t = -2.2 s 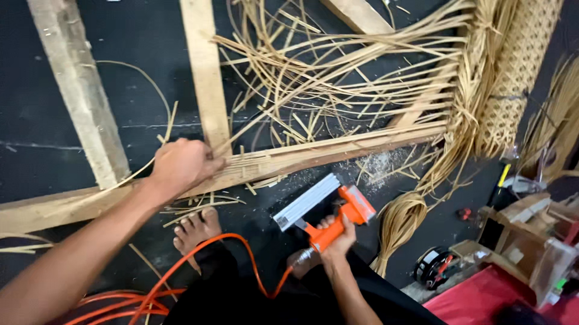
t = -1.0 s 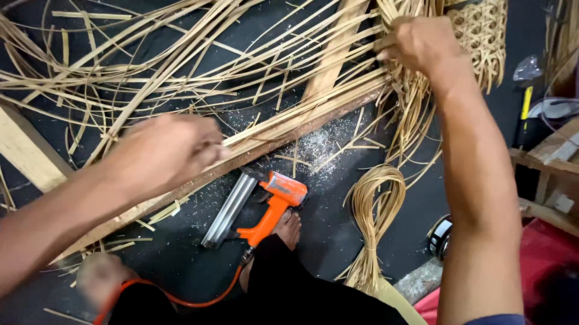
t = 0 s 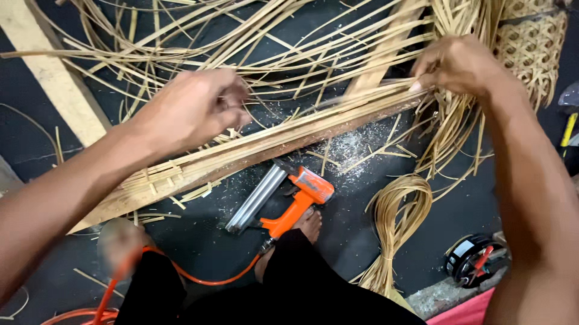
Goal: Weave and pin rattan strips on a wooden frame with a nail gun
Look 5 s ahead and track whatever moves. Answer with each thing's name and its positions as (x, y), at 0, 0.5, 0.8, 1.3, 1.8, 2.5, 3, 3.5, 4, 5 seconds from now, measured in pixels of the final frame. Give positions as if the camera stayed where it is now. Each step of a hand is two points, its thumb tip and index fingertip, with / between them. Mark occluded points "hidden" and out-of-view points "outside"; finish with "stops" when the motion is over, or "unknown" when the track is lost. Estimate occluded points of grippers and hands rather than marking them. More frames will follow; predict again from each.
long rattan strips: (326, 96) (302, 97) (233, 122) (206, 129) (192, 121) (192, 132) (217, 124) (210, 124) (213, 124) (209, 125)
left hand: (250, 118)/(241, 103) (218, 152)/(218, 136) (86, 175)/(96, 179) (99, 179)/(111, 183) (70, 165)/(87, 170) (89, 186)/(105, 193) (115, 175)/(118, 177) (105, 170)/(110, 175) (94, 169)/(101, 176) (95, 169)/(95, 180)
right hand: (416, 90)/(418, 84) (228, 150)/(235, 145) (124, 165)/(126, 160) (111, 157)/(114, 150) (125, 189)/(130, 175) (103, 107)/(105, 110) (106, 142)/(105, 144) (120, 172)/(126, 160) (124, 166)/(128, 153) (109, 168)/(120, 147)

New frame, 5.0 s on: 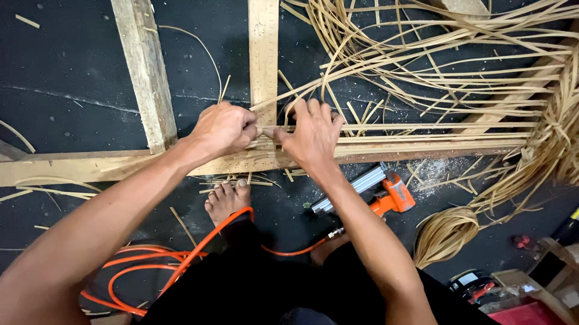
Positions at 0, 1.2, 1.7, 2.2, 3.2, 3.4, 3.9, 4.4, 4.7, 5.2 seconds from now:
orange pneumatic nail gun: (376, 196) (376, 196) (374, 214) (279, 168) (270, 160) (274, 162) (278, 160) (282, 162) (285, 166) (284, 172)
long rattan strips: (389, 127) (386, 129) (389, 132) (394, 130) (397, 133) (399, 132) (400, 133) (398, 133) (397, 132) (391, 131)
right hand: (274, 133)/(292, 118) (370, 209)/(380, 215) (375, 214)/(381, 220) (281, 203)/(291, 212) (269, 193)/(276, 213) (271, 198)/(276, 204) (276, 195)/(280, 210) (273, 192)/(278, 202) (272, 192)/(273, 174) (267, 192)/(272, 185)

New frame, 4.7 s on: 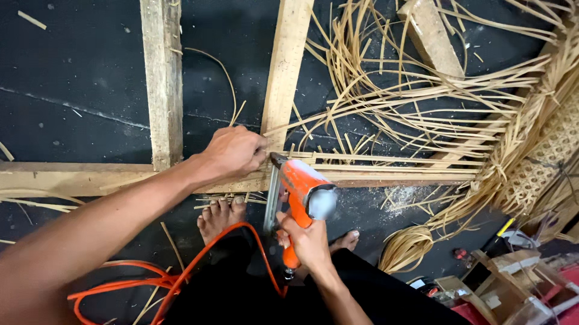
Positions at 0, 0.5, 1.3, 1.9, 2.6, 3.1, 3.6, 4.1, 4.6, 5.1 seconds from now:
orange pneumatic nail gun: (299, 199) (295, 201) (349, 232) (334, 226) stops
long rattan strips: (375, 159) (371, 158) (373, 158) (365, 153) (385, 157) stops
long rattan strips: hidden hidden hidden (409, 137) (425, 146) (418, 142) (424, 141) (419, 152) (412, 154) (391, 149)
left hand: (258, 152)/(251, 157) (258, 152)/(256, 155) (262, 156)/(249, 164) (286, 155)/(257, 160) (346, 186)/(339, 177) (359, 186)/(349, 180) (325, 189)/(326, 180) (390, 187)/(385, 174) (331, 156)/(328, 159) (282, 144)/(280, 148)
right hand: (283, 220)/(282, 202) (276, 219)/(280, 212) (364, 241)/(357, 232) (380, 258)/(372, 250) (510, 166)/(492, 159) (484, 163)/(484, 158) (490, 169)/(491, 167) (459, 187)/(463, 186) (350, 157)/(349, 150) (302, 162)/(309, 151)

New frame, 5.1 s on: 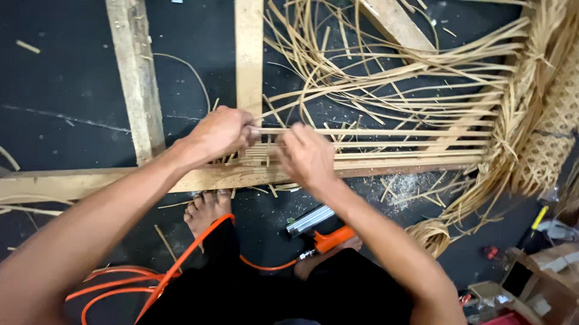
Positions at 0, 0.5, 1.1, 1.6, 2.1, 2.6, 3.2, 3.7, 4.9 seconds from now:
orange pneumatic nail gun: (324, 229) (324, 229) (324, 229) (324, 229) (324, 229) (324, 229) (324, 229) (350, 228) (284, 169)
left hand: (253, 133)/(253, 138) (241, 128)/(236, 137) stops
right hand: (277, 150)/(281, 138) (270, 150)/(273, 150) (272, 140)/(274, 138) (272, 139)/(276, 137) (270, 139)/(276, 137) (264, 136)/(274, 127) (336, 240)/(344, 247) (342, 241)/(353, 239) (270, 199)/(272, 209)

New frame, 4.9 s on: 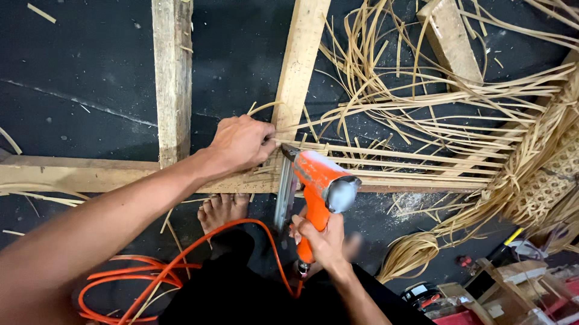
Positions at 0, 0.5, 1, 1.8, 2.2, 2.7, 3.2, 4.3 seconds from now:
orange pneumatic nail gun: (314, 191) (314, 192) (314, 192) (364, 221) (355, 228) (346, 226) stops
long rattan strips: (389, 153) (393, 154) (390, 155) (391, 153) (393, 158) (405, 157) stops
long rattan strips: hidden hidden hidden hidden (400, 127) (400, 127) (412, 129) (403, 139)
left hand: (271, 143)/(261, 146) (270, 141)/(260, 147) (273, 143)/(261, 149) (270, 143)/(259, 149) (287, 147)/(276, 149) (281, 148)/(256, 139) (174, 157)/(174, 156) (303, 137)/(301, 138)
right hand: (300, 224)/(301, 235) (294, 218)/(298, 232) (297, 218)/(298, 221) (350, 240)/(352, 237) (378, 237)/(361, 234) (519, 187)/(510, 175) (512, 166)/(507, 164) (314, 138)/(314, 136)

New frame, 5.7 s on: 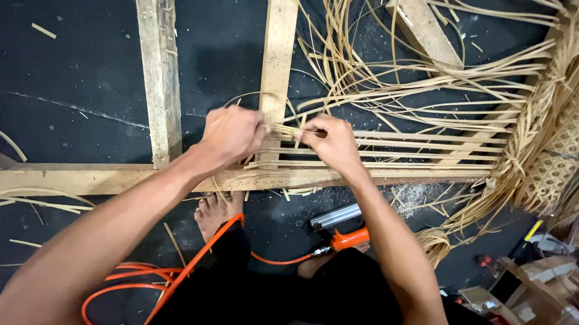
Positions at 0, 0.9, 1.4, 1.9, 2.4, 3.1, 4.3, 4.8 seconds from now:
orange pneumatic nail gun: (344, 228) (344, 228) (344, 228) (344, 228) (344, 228) (344, 228) (304, 171) (304, 167)
right hand: (297, 138)/(299, 136) (294, 95)/(297, 100) (290, 137)/(290, 137) (290, 133)/(291, 137) (292, 133)/(296, 137) (343, 207)/(367, 196) (286, 204)/(287, 208) (284, 199)/(285, 202)

